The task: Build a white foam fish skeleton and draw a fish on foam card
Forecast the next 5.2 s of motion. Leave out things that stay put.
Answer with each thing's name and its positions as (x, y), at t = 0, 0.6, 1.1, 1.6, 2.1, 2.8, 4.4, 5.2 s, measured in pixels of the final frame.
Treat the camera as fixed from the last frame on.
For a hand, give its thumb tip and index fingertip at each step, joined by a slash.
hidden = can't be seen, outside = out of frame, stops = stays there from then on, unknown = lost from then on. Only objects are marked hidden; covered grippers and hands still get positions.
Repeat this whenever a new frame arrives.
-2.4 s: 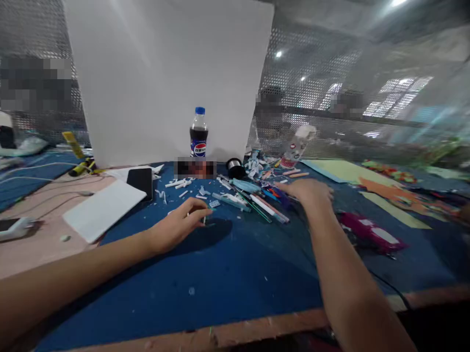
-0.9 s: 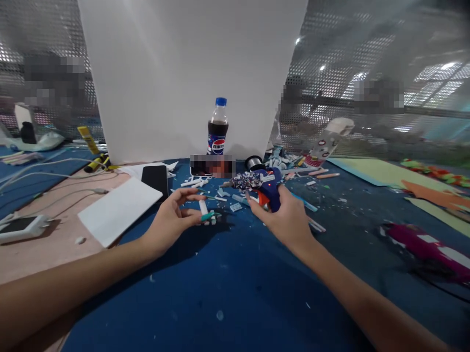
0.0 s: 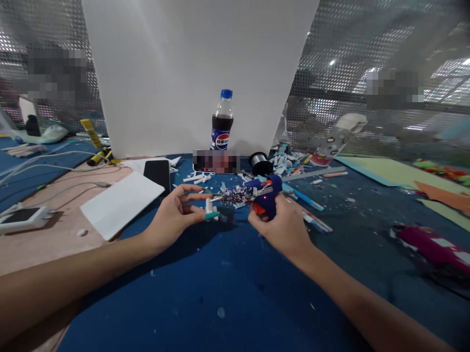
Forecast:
blue hot glue gun: (259, 193) (260, 192) (260, 193) (259, 192) (259, 191) (260, 191) hidden (315, 206)
short white foam strip: (209, 206) (208, 205) (208, 204) (208, 204) (208, 204) (208, 204) (208, 204) (217, 215)
left hand: (208, 214)/(199, 192) (208, 211)/(197, 192) (207, 212)/(197, 191) (208, 211)/(198, 191) (208, 211)/(198, 191) (208, 211)/(198, 191) (211, 209)/(200, 190) (214, 222)/(209, 193)
right hand: (254, 207)/(267, 213) (256, 207)/(269, 212) (258, 207)/(266, 212) (259, 208)/(258, 197) (260, 208)/(259, 203) (261, 207)/(261, 203) unknown

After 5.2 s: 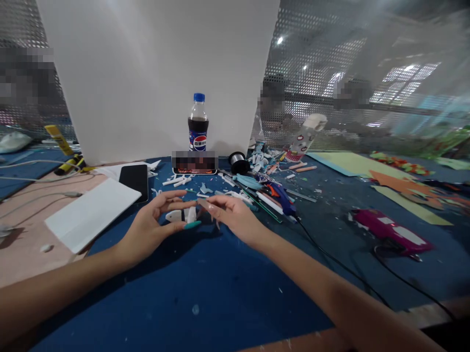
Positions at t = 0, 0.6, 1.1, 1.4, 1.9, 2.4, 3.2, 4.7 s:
short white foam strip: (192, 214) (197, 224) (216, 205) (215, 210) (214, 213) (214, 212) (214, 211) (209, 211)
left hand: (189, 220)/(184, 193) (192, 227)/(194, 193) (189, 228)/(190, 196) (186, 255)/(194, 241) (192, 265)/(201, 239) (193, 264)/(203, 236) (193, 261)/(204, 232) (185, 232)/(183, 207)
right hand: (203, 204)/(201, 209) (195, 213)/(200, 219) (215, 198)/(226, 207) (214, 201)/(227, 210) (213, 205)/(224, 214) (211, 203)/(223, 213) (217, 221)/(220, 205) (213, 220)/(215, 206)

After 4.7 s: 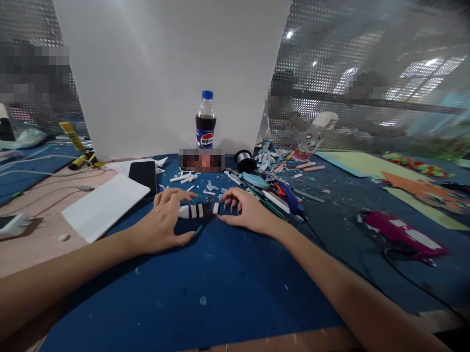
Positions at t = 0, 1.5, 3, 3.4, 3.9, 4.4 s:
left hand: (192, 228)/(191, 203) (191, 226)/(192, 206) (208, 218)/(208, 188) (207, 220)/(209, 192) (206, 226)/(210, 194) (206, 224)/(209, 195)
right hand: (219, 217)/(222, 203) (224, 206)/(226, 208) (219, 203)/(228, 217) (222, 204)/(229, 213) (214, 219)/(222, 222) (214, 215)/(221, 212)

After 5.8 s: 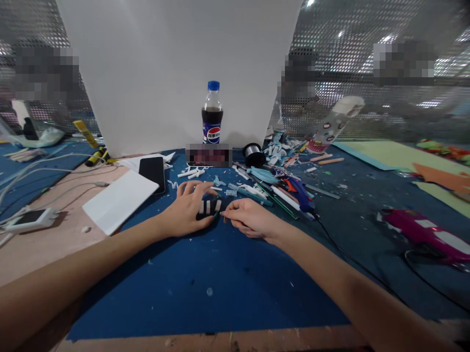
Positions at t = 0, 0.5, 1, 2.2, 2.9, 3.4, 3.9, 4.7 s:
left hand: (211, 216)/(216, 194) (210, 215)/(214, 192) (210, 216)/(213, 192) (210, 215)/(212, 195) (209, 216)/(213, 204) (210, 216)/(213, 204) (210, 216)/(214, 203) (210, 216)/(213, 199)
right hand: (222, 212)/(226, 220) (222, 209)/(228, 215) (222, 208)/(228, 215) (221, 209)/(228, 214) (223, 209)/(229, 216) (225, 210)/(230, 214) (224, 210)/(229, 217) (229, 209)/(240, 218)

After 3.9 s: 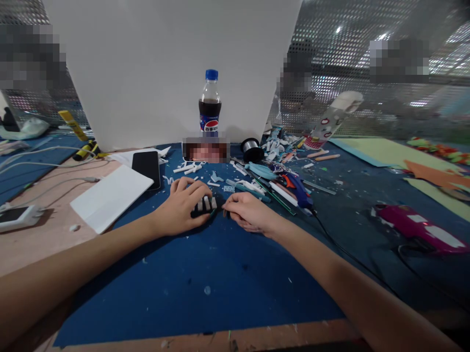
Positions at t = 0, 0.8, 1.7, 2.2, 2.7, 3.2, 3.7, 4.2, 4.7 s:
left hand: (207, 212)/(211, 200) (207, 212)/(210, 195) (202, 214)/(201, 193) (201, 213)/(201, 194) (201, 212)/(202, 193) (200, 213)/(201, 194) (200, 212)/(202, 194) (200, 217)/(207, 200) (200, 217)/(207, 202)
right hand: (222, 206)/(228, 213) (227, 206)/(238, 214) (221, 214)/(218, 189) (220, 211)/(218, 189) (221, 211)/(219, 188) (221, 211)/(221, 188) (221, 210)/(220, 188) (225, 196)/(226, 187) (224, 196)/(225, 187)

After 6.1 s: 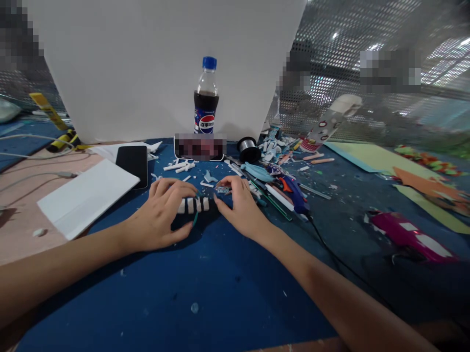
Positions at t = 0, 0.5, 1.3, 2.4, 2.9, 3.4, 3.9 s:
blue hot glue gun: (295, 194) (295, 194) (295, 194) (295, 194) (295, 194) (287, 182) (288, 181)
small white foam piece: hidden hidden hidden hidden (184, 208) (169, 211) (169, 194)
left hand: (190, 217)/(195, 199) (192, 217)/(193, 194) (191, 218)/(194, 196) (190, 219)/(198, 216) (185, 216)/(199, 209) (169, 210)/(180, 206) (175, 202)/(180, 186)
right hand: (219, 198)/(219, 188) (212, 215)/(211, 192) (234, 195)/(235, 180) (201, 232)/(211, 207) (269, 174)/(306, 182) (265, 169)/(293, 180) (273, 176)/(285, 191)

